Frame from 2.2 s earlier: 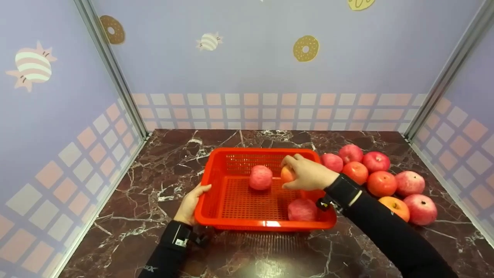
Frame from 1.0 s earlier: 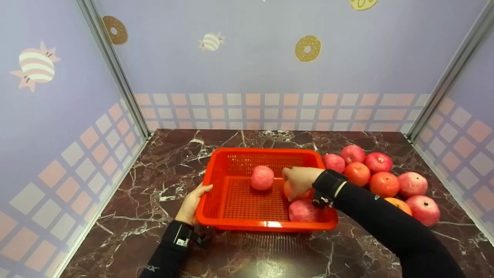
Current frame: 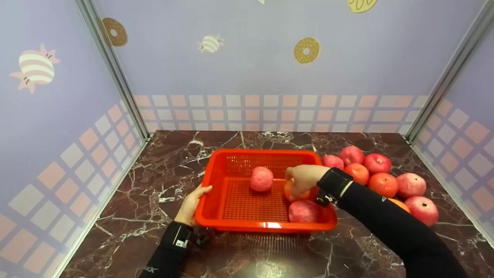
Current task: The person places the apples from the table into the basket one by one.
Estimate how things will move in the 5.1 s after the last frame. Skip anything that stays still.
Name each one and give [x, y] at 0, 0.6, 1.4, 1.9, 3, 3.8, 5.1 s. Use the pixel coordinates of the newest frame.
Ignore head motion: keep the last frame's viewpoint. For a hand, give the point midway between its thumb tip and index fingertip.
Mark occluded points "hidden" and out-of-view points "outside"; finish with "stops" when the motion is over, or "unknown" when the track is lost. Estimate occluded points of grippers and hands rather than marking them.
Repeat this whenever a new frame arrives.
right hand: [287, 187] [291, 183] [295, 172] [309, 167] [356, 180] [384, 202] [376, 206]

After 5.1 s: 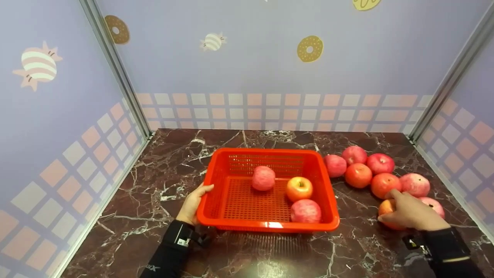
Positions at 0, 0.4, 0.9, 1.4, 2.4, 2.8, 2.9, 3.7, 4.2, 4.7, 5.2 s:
yellow-orange apple: [394, 214] [394, 213] [393, 212] [393, 212] [374, 191] [359, 182] [353, 180] [313, 182] [286, 190] [279, 198] [275, 204]
right hand: [379, 206] [374, 209] [375, 209] [375, 208] [356, 186] [343, 180] [338, 180] [297, 182] [274, 191] [267, 200] [265, 208]

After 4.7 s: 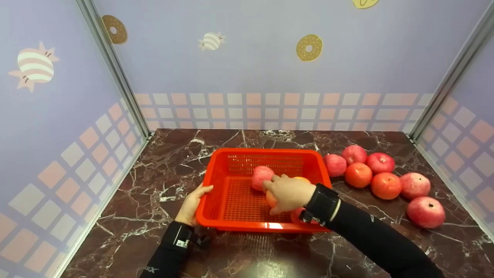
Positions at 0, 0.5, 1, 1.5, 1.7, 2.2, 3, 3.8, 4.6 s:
yellow-orange apple: [279, 198] [275, 205] stops
right hand: [266, 201] [264, 208] [263, 209] [263, 210] [263, 209] [264, 209] [268, 206] [278, 189] [321, 181]

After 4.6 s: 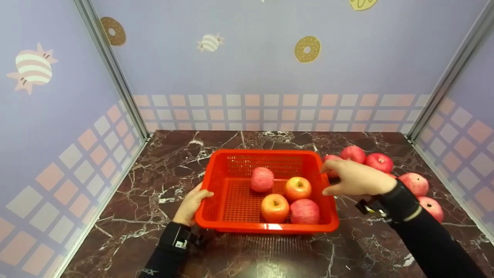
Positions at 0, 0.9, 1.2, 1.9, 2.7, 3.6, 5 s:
pink-red apple: [427, 210] [427, 210] [427, 210] [427, 210] [423, 212] [422, 212] [417, 203]
right hand: [320, 182] [394, 187] [415, 195] [422, 202] [414, 200] [412, 199] [406, 190]

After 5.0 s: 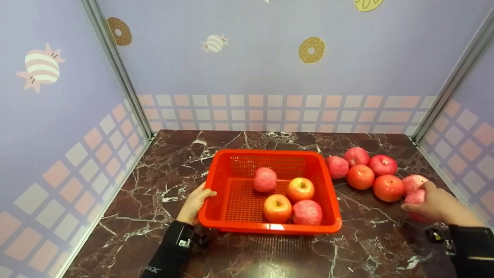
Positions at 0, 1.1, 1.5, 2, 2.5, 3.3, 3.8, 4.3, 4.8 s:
pink-red apple: [421, 205] [373, 178] [349, 168] [319, 165] [300, 164] [286, 168] [280, 174] [276, 181] [276, 182]
right hand: [410, 192] [359, 170] [336, 164] [308, 160] [289, 160] [276, 164] [269, 171] [269, 176] [270, 176]

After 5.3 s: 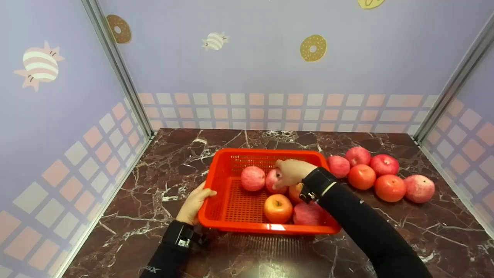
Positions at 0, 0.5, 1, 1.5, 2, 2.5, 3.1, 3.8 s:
right hand: [272, 175] [274, 173] [280, 169] [290, 163] [310, 157] [337, 156] [386, 159] [410, 169]

